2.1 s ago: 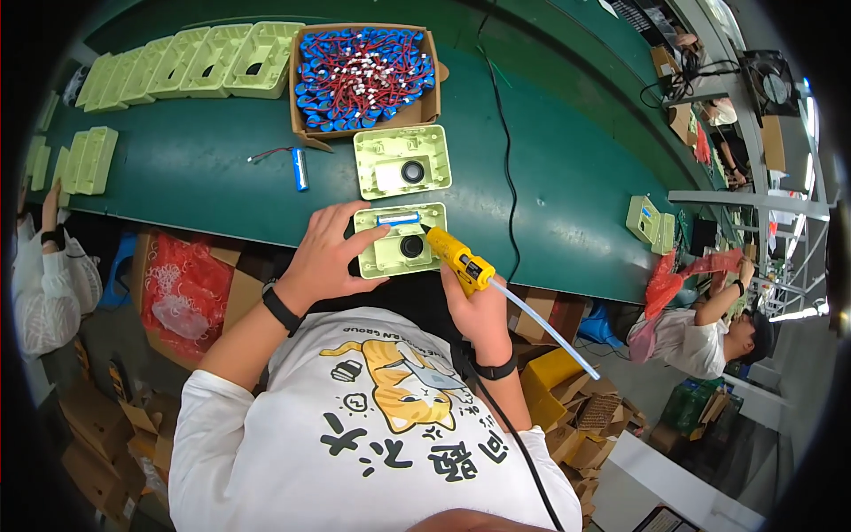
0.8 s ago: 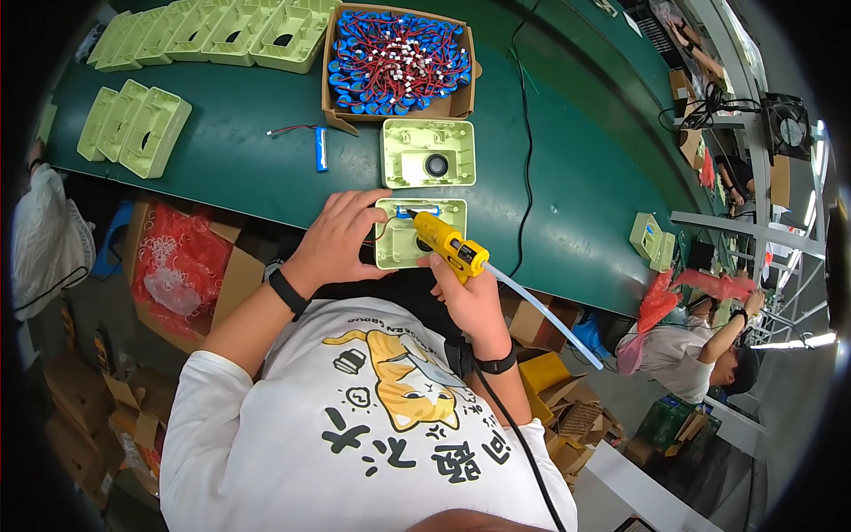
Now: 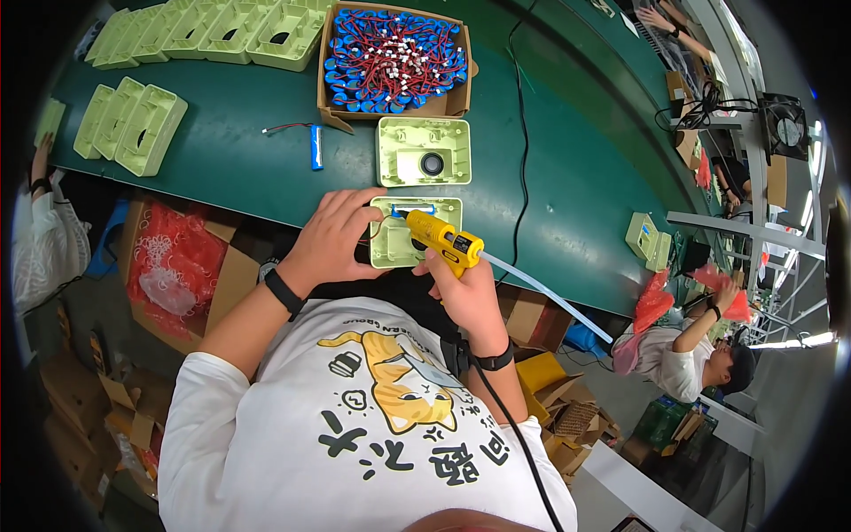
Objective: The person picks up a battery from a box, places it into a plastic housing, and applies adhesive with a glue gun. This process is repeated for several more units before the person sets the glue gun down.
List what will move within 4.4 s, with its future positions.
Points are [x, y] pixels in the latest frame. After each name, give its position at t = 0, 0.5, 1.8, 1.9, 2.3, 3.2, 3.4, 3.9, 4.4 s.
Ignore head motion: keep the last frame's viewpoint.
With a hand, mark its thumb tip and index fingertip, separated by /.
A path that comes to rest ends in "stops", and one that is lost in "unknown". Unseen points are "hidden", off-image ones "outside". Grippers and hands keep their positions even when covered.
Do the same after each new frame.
yellow hot glue gun: [444, 239] [437, 239] [525, 305] [533, 309] [528, 267] [427, 227] [416, 216] [443, 231] [439, 244]
light green plastic housing: [415, 231] [415, 231] [562, 243] [602, 249] [625, 259] stops
blue battery with wire lead: [414, 210] [414, 210] [573, 236] [613, 245] hidden hidden hidden hidden hidden
blue battery with wire lead: [316, 146] [316, 146] [316, 146] [316, 146] [316, 146] [316, 146] [316, 146] [300, 157] [317, 186]
right hand: [427, 250]/[423, 246] [420, 252]/[420, 257] [515, 318]/[500, 314] [525, 320]/[510, 316] [519, 272]/[507, 267] [417, 244]/[407, 232] [403, 233]/[398, 230] [428, 242]/[417, 237] [426, 256]/[426, 248]

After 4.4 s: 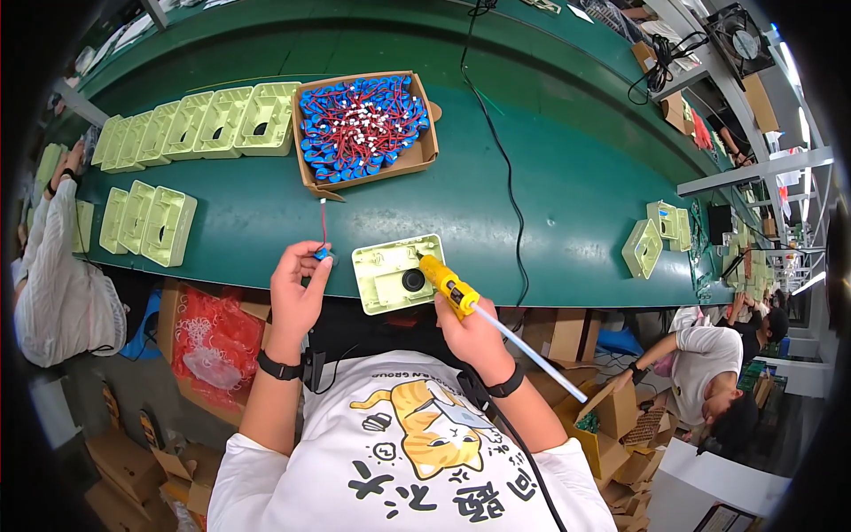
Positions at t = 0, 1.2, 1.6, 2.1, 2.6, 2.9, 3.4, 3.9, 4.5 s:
yellow hot glue gun: [448, 285] [460, 282] [458, 286] [452, 285] [451, 287] [461, 286] [450, 285] [424, 284] [428, 291]
blue battery with wire lead: [322, 254] [403, 257] [405, 260] [400, 259] [397, 257] [404, 261] stops
left hand: [327, 260]/[320, 246] [400, 264]/[397, 257] [394, 277]/[391, 270] [383, 282]/[380, 264] [371, 295]/[383, 268] [377, 292]/[389, 267] [384, 294]/[390, 269] [381, 291]/[369, 276] [378, 290]/[369, 275]
right hand: [438, 298]/[437, 291] [448, 294]/[444, 285] [445, 299]/[440, 284] [436, 298]/[432, 291] [439, 298]/[435, 290] [446, 299]/[443, 293] [437, 297]/[436, 289] [410, 300]/[413, 302] [415, 307]/[416, 304]

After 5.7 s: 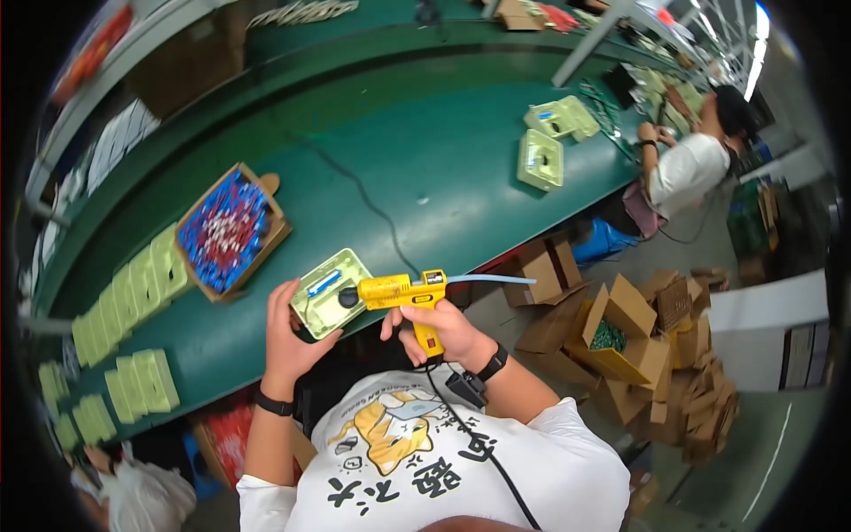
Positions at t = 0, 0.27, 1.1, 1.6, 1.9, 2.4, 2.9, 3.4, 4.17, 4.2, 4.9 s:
yellow hot glue gun: [406, 297] [429, 295] [430, 249] [425, 240] [428, 239] [422, 246] [415, 251] [417, 248] [396, 253] [396, 252] [383, 251]
light green plastic housing: [331, 293] [432, 208] [505, 143] stops
light green plastic housing: [133, 386] [133, 386] [133, 386] [143, 397] [184, 390] [306, 364] [340, 311] stops
light green plastic housing: [156, 380] [156, 380] [156, 380] [167, 373] [199, 348] [294, 303] [310, 259] stops
blue battery with wire lead: [324, 282] [428, 200] hidden hidden hidden hidden [510, 137] stops
left hand: [341, 330]/[304, 279] [408, 249]/[396, 207] [195, 350]/[163, 345] [172, 371]/[150, 365] [192, 362]/[190, 351] [302, 336]/[293, 337] [254, 195]/[247, 198] [213, 192]/[215, 197] [253, 187]/[243, 191] [253, 188]/[245, 190] [140, 254]/[143, 250]
right hand: [402, 307]/[391, 318] [429, 305]/[416, 317] [415, 257]/[405, 259] [417, 248]/[410, 254] [418, 247]/[410, 252] [411, 256]/[403, 259] [406, 262]/[398, 263] [405, 261]/[397, 263] [386, 264]/[380, 259] [386, 264]/[380, 258] [373, 265]/[369, 260]

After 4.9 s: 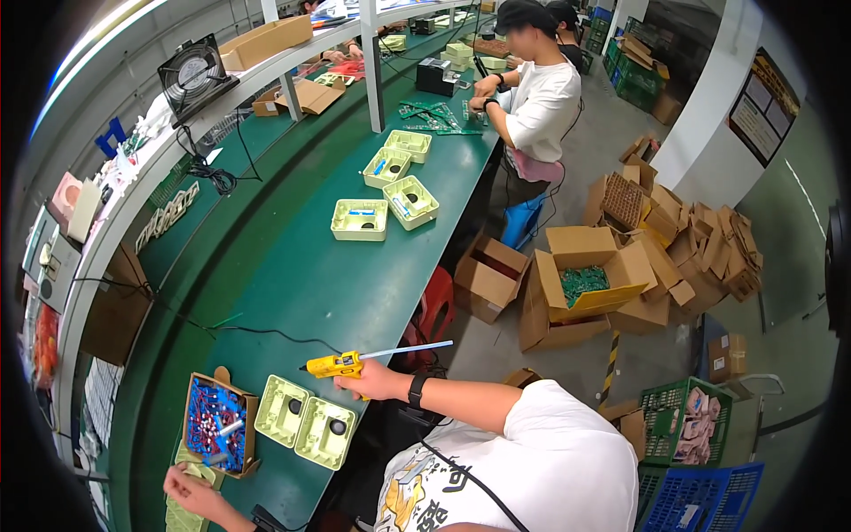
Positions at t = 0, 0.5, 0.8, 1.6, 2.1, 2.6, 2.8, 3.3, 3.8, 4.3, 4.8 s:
yellow hot glue gun: [336, 366] [361, 346] [357, 374] [335, 408] [353, 391] [361, 406] [362, 404] [366, 397] stops
blue battery with wire lead: hidden hidden hidden [287, 494] [297, 468] [312, 431] [313, 432] [318, 428] stops
blue battery with wire lead: hidden [252, 479] [280, 461] stops
left hand: [172, 470]/[173, 466] [218, 487]/[219, 485] [271, 478]/[265, 478] [291, 488]/[283, 491] [293, 470]/[287, 461] [319, 434]/[310, 430] [325, 437]/[315, 431] [329, 439]/[319, 431] [329, 442]/[324, 436] [335, 451]/[326, 437] [332, 452]/[324, 435]
right hand: [336, 381]/[332, 379] [358, 363]/[353, 362] [355, 387]/[351, 389] [342, 423]/[351, 424] [353, 407]/[352, 405] [368, 418]/[371, 412] [368, 417]/[371, 411] stops

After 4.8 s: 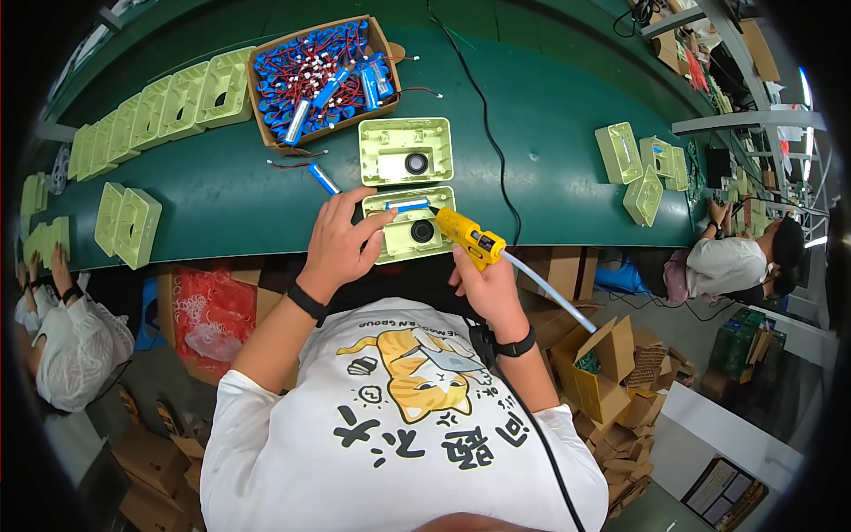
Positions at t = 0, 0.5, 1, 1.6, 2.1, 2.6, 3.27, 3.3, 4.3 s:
yellow hot glue gun: [469, 238] [434, 232] [434, 234] [436, 234] [430, 228] [432, 228] [433, 234] [433, 234] [507, 261]
light green plastic housing: [410, 223] [413, 226] [415, 226] [415, 226] [415, 226] [415, 226] [415, 226] [415, 226] [471, 230]
blue battery with wire lead: [408, 205] [409, 206] [408, 205] [408, 205] [408, 205] [408, 205] [408, 205] [408, 205] [469, 214]
left hand: [374, 232]/[391, 213] [380, 233]/[381, 220] [380, 233]/[380, 221] [378, 232]/[379, 220] [379, 232]/[379, 220] [376, 233]/[378, 221] [375, 232]/[377, 221] [375, 232]/[378, 221] [447, 260]/[444, 202]
right hand: [453, 252]/[452, 246] [421, 249]/[422, 243] [420, 250]/[422, 243] [422, 250]/[424, 237] [417, 243]/[422, 237] [420, 243]/[426, 239] [420, 249]/[424, 241] [420, 250]/[424, 242] [504, 276]/[485, 279]

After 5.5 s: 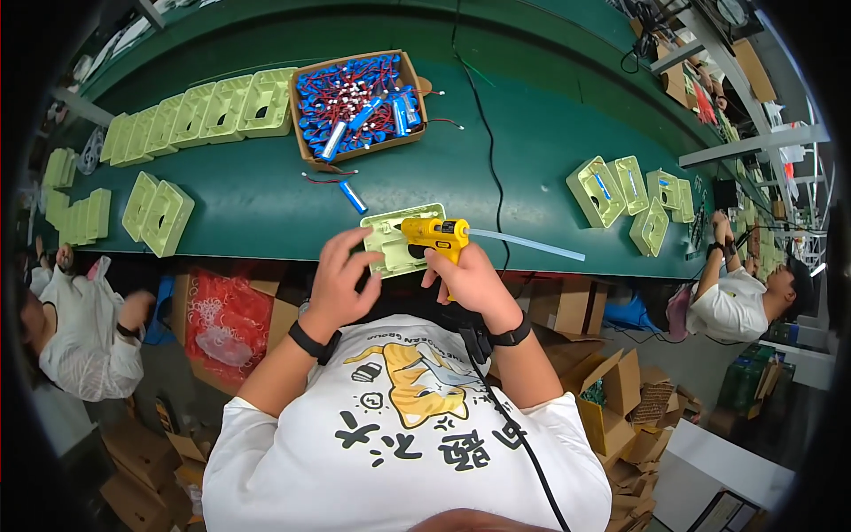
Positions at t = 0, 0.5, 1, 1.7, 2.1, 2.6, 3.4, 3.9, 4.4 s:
yellow hot glue gun: [435, 237] [428, 236] [430, 233] [458, 244] [444, 253] [453, 253] [461, 253] stops
blue battery with wire lead: [352, 197] [354, 201] [336, 226] [398, 225] [398, 225] [397, 225] [408, 226] [406, 226] [401, 233]
left hand: [371, 268]/[378, 255] [340, 212]/[343, 196] [326, 241]/[323, 228] [386, 239]/[388, 221] [385, 238]/[386, 220] [384, 239]/[384, 223] [390, 240]/[394, 228] [387, 247]/[397, 229] [384, 254]/[394, 240]
right hand: [426, 253]/[422, 256] [418, 254]/[421, 269] [421, 248]/[422, 261] [445, 259]/[444, 257] [438, 270]/[445, 265] [442, 268]/[448, 264] [449, 267]/[448, 256] [446, 267]/[443, 261] [448, 272]/[445, 264]

